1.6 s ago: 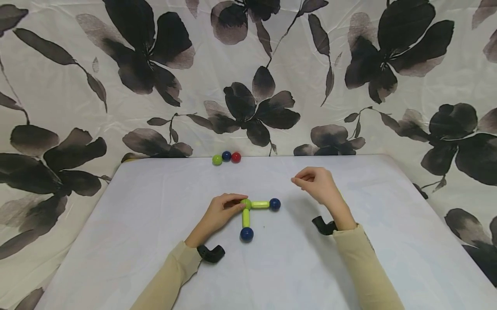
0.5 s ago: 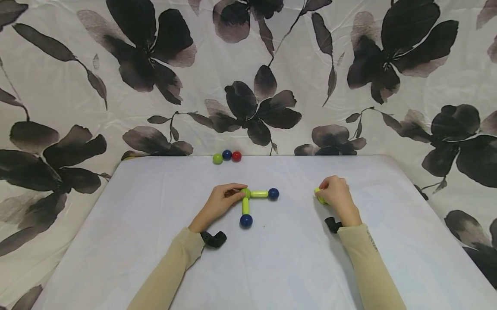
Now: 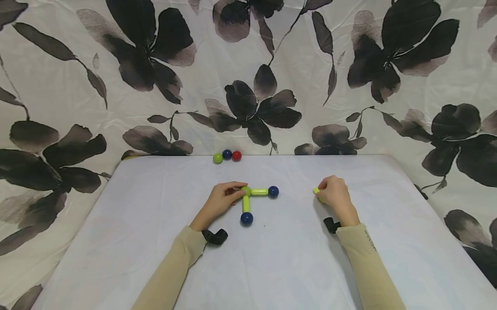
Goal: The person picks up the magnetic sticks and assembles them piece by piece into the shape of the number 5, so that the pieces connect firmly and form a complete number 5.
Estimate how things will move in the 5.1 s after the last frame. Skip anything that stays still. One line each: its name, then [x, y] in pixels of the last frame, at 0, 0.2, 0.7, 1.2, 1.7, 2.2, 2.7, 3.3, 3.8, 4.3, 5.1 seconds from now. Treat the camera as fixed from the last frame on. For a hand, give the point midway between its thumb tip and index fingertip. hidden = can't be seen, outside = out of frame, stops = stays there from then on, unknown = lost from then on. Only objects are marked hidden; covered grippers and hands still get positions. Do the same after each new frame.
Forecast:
lime green magnetic stick: [318, 194] [318, 191] [312, 184] [299, 177] [283, 185] [268, 203] [263, 216] stops
left hand: [239, 188] [239, 188] [238, 186] [236, 193] [239, 214] stops
right hand: [311, 191] [311, 189] [303, 183] [289, 175] [272, 183] [257, 203] [252, 216] stops

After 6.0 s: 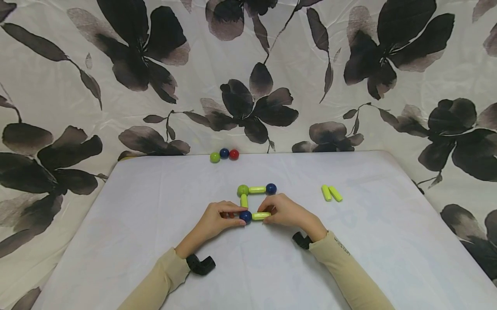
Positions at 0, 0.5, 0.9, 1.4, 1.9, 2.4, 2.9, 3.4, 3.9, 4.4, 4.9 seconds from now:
red magnetic ball: [234, 155] [234, 155] [234, 155] [234, 155] [234, 155] [234, 155] [233, 155] [237, 160] [247, 154] [271, 156] [282, 183]
right hand: [254, 217] [256, 217] [256, 217] [252, 203] [242, 167] [229, 149] [226, 156] [229, 161] [238, 156] [263, 158] [272, 183]

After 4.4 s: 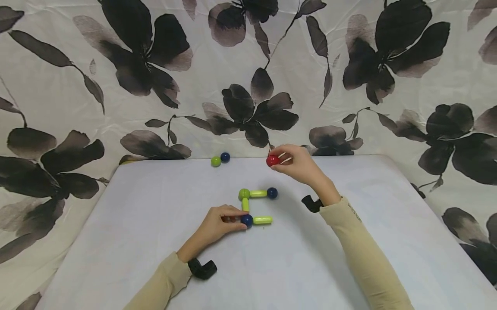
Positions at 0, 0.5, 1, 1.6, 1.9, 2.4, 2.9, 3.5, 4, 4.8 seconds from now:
red magnetic ball: [273, 160] [283, 187] [281, 210] [278, 220] stops
right hand: [264, 162] [273, 186] [270, 210] [266, 221] stops

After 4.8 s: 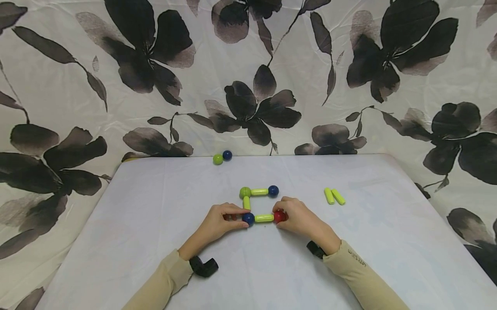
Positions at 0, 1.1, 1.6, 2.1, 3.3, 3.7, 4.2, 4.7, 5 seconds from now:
lime green magnetic stick: [329, 196] [329, 196] [329, 196] [328, 195] [320, 200] [313, 195] [294, 206] [285, 227] [284, 230]
left hand: [243, 218] [242, 217] [242, 217] [241, 214] [274, 217] stops
right hand: [267, 219] [265, 219] [290, 194] [321, 190] [313, 200] [305, 194] [286, 206] [278, 221] [276, 224]

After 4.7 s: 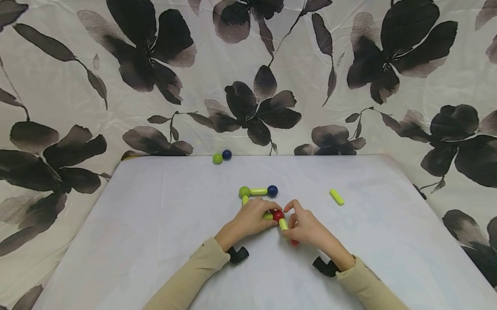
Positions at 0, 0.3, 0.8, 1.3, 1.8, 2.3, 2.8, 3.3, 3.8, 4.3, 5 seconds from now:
left hand: [272, 216] [272, 216] [272, 217] [272, 216] [271, 215] [260, 206] [241, 217] [241, 217] [231, 176] [223, 154] [223, 154]
right hand: [277, 221] [275, 223] [275, 224] [274, 222] [274, 220] [268, 214] stops

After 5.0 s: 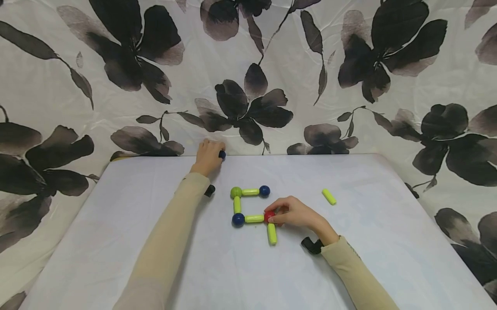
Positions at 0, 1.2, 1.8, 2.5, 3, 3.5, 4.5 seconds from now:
dark blue magnetic ball: [222, 154] [247, 200] [247, 200] [247, 201] [249, 200] [266, 247] [275, 252]
left hand: [215, 154] [261, 220] [247, 224] [245, 207] [246, 201] [259, 245] [271, 253]

